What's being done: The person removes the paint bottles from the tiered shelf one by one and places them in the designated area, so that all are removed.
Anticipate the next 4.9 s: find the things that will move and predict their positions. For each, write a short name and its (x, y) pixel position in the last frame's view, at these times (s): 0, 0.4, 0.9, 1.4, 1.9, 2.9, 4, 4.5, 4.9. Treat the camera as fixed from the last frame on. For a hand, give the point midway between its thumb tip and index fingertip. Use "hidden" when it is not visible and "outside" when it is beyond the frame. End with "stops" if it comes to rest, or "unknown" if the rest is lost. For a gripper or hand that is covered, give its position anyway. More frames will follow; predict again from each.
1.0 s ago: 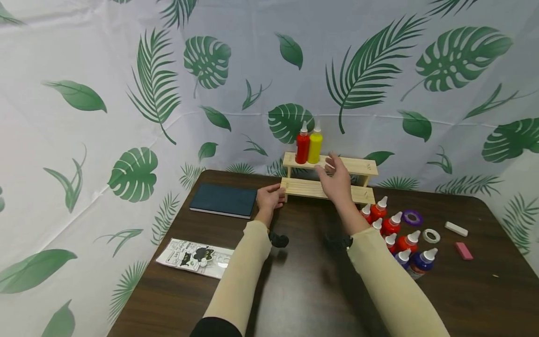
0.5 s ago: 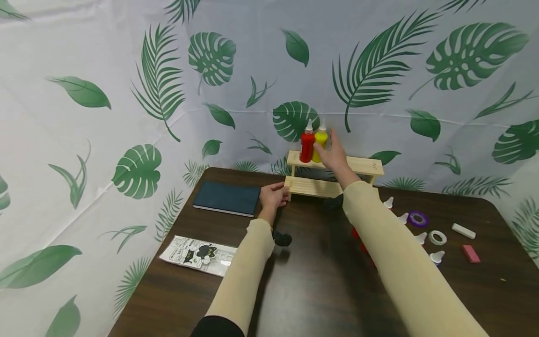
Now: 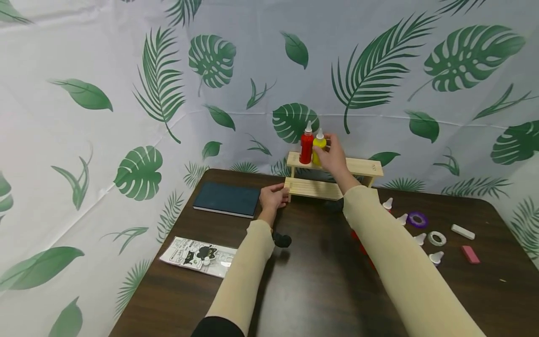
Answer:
yellow paint bottle: (318, 151) (320, 158) (339, 218) (348, 232) stops
red paint bottle: (307, 147) (307, 147) (307, 147) (307, 147) (307, 147) (307, 147) (306, 147) (307, 155) (322, 167)
right hand: (321, 141) (327, 147) (345, 205) (352, 223) (353, 226) (351, 188) (307, 138) (311, 144) (328, 154)

